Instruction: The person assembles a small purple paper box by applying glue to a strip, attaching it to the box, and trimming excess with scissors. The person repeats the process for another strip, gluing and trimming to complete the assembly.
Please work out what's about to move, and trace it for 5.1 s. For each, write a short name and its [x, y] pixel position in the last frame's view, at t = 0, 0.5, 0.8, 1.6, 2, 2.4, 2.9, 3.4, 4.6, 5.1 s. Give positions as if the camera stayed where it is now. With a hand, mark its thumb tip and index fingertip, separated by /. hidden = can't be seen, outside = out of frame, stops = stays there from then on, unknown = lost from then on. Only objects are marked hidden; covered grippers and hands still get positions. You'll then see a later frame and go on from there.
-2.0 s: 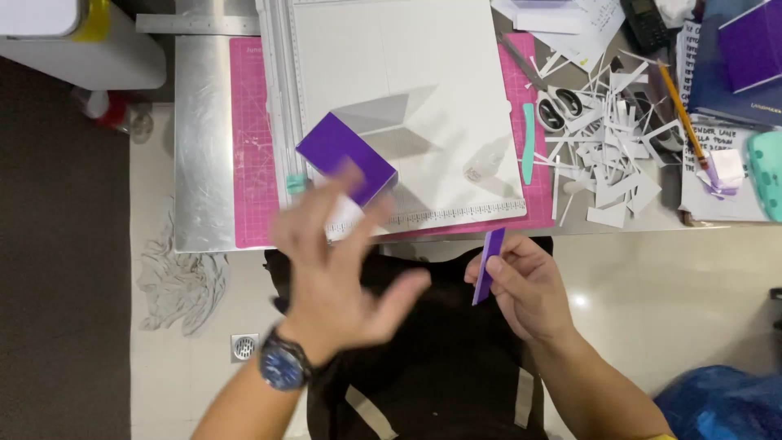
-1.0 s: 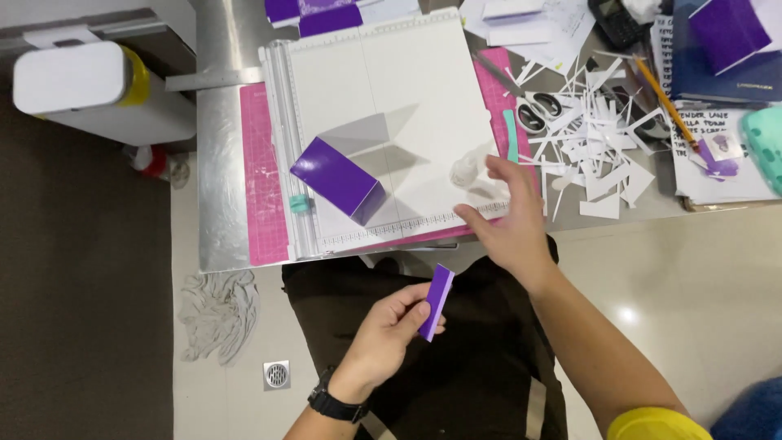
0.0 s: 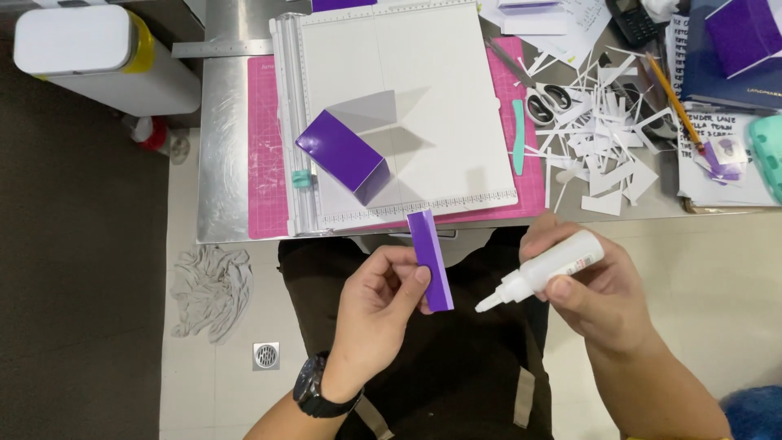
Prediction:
purple paper strip: [430, 260] [445, 280] [449, 285] [453, 287] [451, 290] [448, 291] [444, 289] [444, 290] [450, 300] [453, 305]
white glue bottle: [547, 268] [556, 315] [552, 332] [539, 362] [532, 356] [527, 346] [521, 359] [520, 334] [532, 302] [533, 308]
left hand: [426, 271]/[431, 265] [442, 295]/[445, 282] [448, 302]/[450, 284] [450, 298]/[454, 288] [447, 299]/[453, 289] [443, 301]/[449, 291] [441, 296]/[447, 289] [440, 297]/[448, 288] [445, 309]/[457, 281] [446, 315]/[458, 284]
right hand: [549, 285]/[528, 259] [552, 334]/[530, 296] [537, 353]/[523, 309] [511, 377]/[514, 333] [506, 373]/[505, 325] [497, 367]/[498, 318] [492, 379]/[494, 334] [494, 358]/[492, 311] [500, 319]/[507, 277] [499, 327]/[508, 283]

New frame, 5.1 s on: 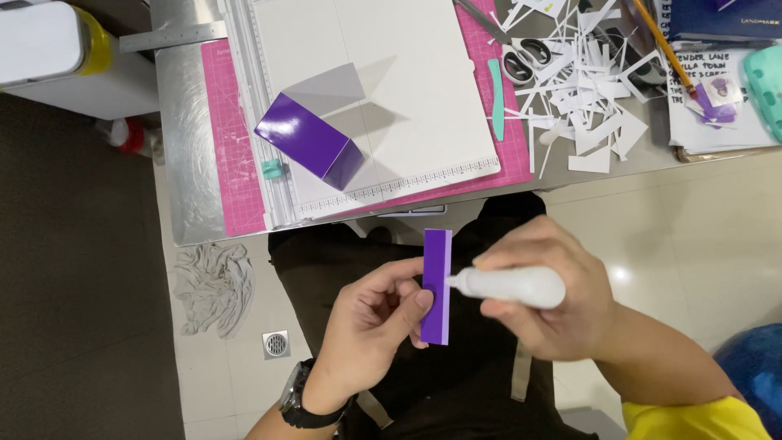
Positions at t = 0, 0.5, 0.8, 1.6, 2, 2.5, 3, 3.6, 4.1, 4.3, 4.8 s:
purple paper strip: [436, 286] [438, 289] [443, 291] [441, 284] [411, 275] [393, 269] [403, 270] [432, 249] [533, 233] [536, 219] [480, 238]
small purple paper box with lid flap: [310, 138] [310, 138] [310, 138] [310, 138] [310, 138] [310, 138] [310, 138] [310, 138] [310, 138] [312, 147] [318, 171]
white glue bottle: [511, 286] [538, 266] [519, 253] [564, 200] [626, 142] [600, 149] [566, 148] stops
left hand: [429, 298]/[440, 264] [431, 298]/[442, 267] [435, 301]/[445, 269] [434, 294]/[445, 263] [406, 282]/[415, 259] [390, 277]/[396, 265] [397, 278]/[407, 267] [436, 259]/[433, 249] unknown
right hand: [482, 305]/[488, 259] [512, 283]/[516, 240] [492, 270]/[498, 228] [554, 202]/[558, 175] [625, 144]/[661, 129] [600, 154]/[624, 140] [558, 156]/[587, 148] [461, 301]/[461, 252] [554, 236]/[542, 216] [553, 218]/[543, 206] [492, 227]/[481, 212]

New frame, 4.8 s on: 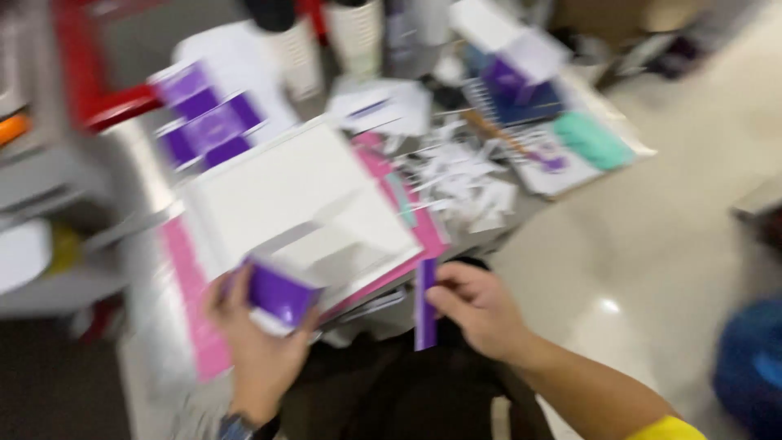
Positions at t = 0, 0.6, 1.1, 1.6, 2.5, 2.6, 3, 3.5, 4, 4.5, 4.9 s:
purple paper strip: [425, 303] [366, 340] [367, 335] [366, 334] [370, 336] [371, 336] [365, 336] [359, 334] stops
small purple paper box with lid flap: [283, 288] [329, 361] [339, 360] [346, 357] [345, 352] stops
left hand: [318, 309]/[250, 265] [363, 400]/[301, 338] [374, 390]/[318, 340] [379, 378]/[329, 344] [378, 371]/[328, 348] [378, 371]/[328, 348] [380, 370]/[331, 346] [375, 366]/[330, 343] stops
right hand: [430, 291]/[419, 283] [367, 334]/[355, 300] [367, 331]/[347, 312] [362, 331]/[341, 308] [367, 329]/[340, 305] [366, 328]/[340, 304] [359, 328]/[334, 305] [353, 326]/[328, 303] stops

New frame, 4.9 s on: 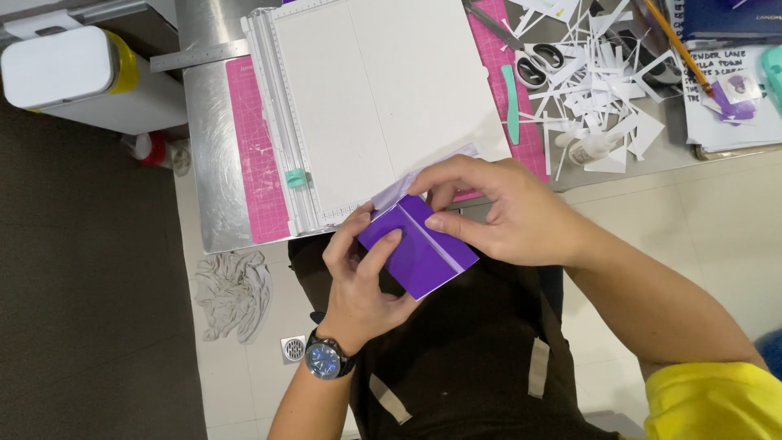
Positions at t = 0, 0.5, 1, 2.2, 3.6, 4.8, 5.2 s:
purple paper strip: [439, 235] [439, 235] [466, 232] [474, 246] [545, 281] [549, 279] [557, 277]
small purple paper box with lid flap: [406, 246] [406, 246] [396, 235] [367, 236] [374, 241] [409, 247] [413, 248]
left hand: [433, 273]/[396, 235] [433, 273]/[395, 238] [403, 294]/[335, 207] [430, 256]/[306, 223] [298, 231]/[345, 200] [424, 299]/[341, 207] [434, 304]/[352, 213]
right hand: [432, 224]/[412, 190] [431, 223]/[414, 193] [460, 215]/[445, 180] [469, 225]/[458, 202] [540, 255]/[532, 241] [542, 255]/[536, 251] [552, 252]/[546, 250]

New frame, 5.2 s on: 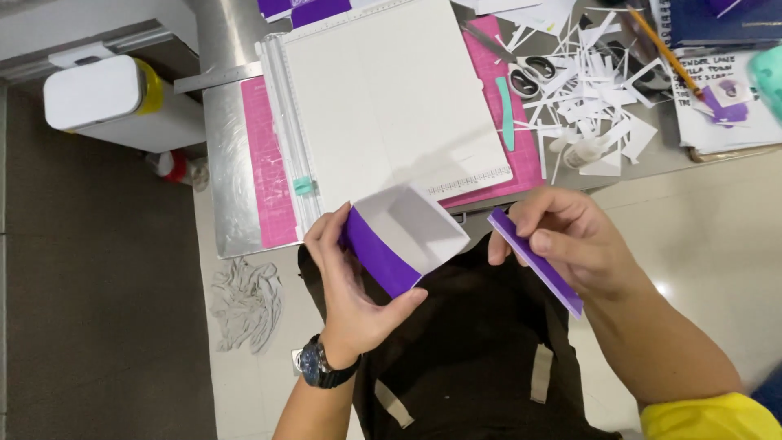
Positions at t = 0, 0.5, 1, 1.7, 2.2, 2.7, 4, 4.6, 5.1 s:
purple paper strip: [535, 263] [516, 274] [500, 268] [504, 268] [503, 280] [502, 297] [510, 276] [491, 271] [462, 269]
small purple paper box with lid flap: [403, 240] [406, 244] [398, 242] [398, 247] [405, 239] [418, 240] [418, 246] [413, 268] [417, 269]
left hand: [423, 292]/[347, 209] [408, 301]/[345, 205] [406, 292]/[340, 211] [438, 289]/[318, 237] [439, 288]/[334, 301] [438, 300]/[380, 363] [448, 293]/[404, 362] [443, 321]/[389, 253] [447, 318]/[406, 267]
right hand: [530, 239]/[525, 238] [510, 252]/[503, 248] [493, 247]/[486, 243] [497, 249]/[487, 245] [503, 263]/[498, 259] [504, 292]/[500, 291] [512, 263]/[510, 264] [489, 263]/[482, 238] [464, 261]/[448, 233]

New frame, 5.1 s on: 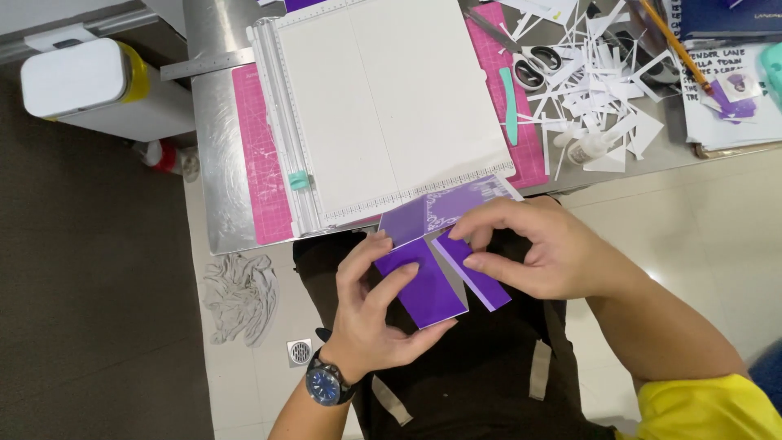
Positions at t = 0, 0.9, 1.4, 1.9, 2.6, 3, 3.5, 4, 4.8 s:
purple paper strip: [470, 270] [471, 268] [480, 268] [476, 260] [439, 234] [420, 220] [444, 197] [487, 202] [481, 216]
small purple paper box with lid flap: [423, 269] [393, 234] [370, 209] [341, 168] stops
small white paper scrap: hidden hidden hidden hidden hidden hidden hidden [662, 199] [548, 252]
left hand: [453, 320]/[413, 269] [429, 277]/[354, 233] [404, 247]/[322, 223] [382, 201]/[305, 199] [458, 281]/[463, 282] [414, 238]/[417, 211] [444, 220]/[443, 207] [486, 225]/[482, 209] [481, 242]/[481, 223]
right hand: [473, 262]/[456, 233] [464, 250]/[444, 224] [475, 254]/[460, 225] [477, 250]/[471, 226] [464, 291]/[471, 278] [654, 119]/[646, 123] [600, 141]/[609, 146] [659, 214]/[690, 201] [533, 260]/[537, 252]

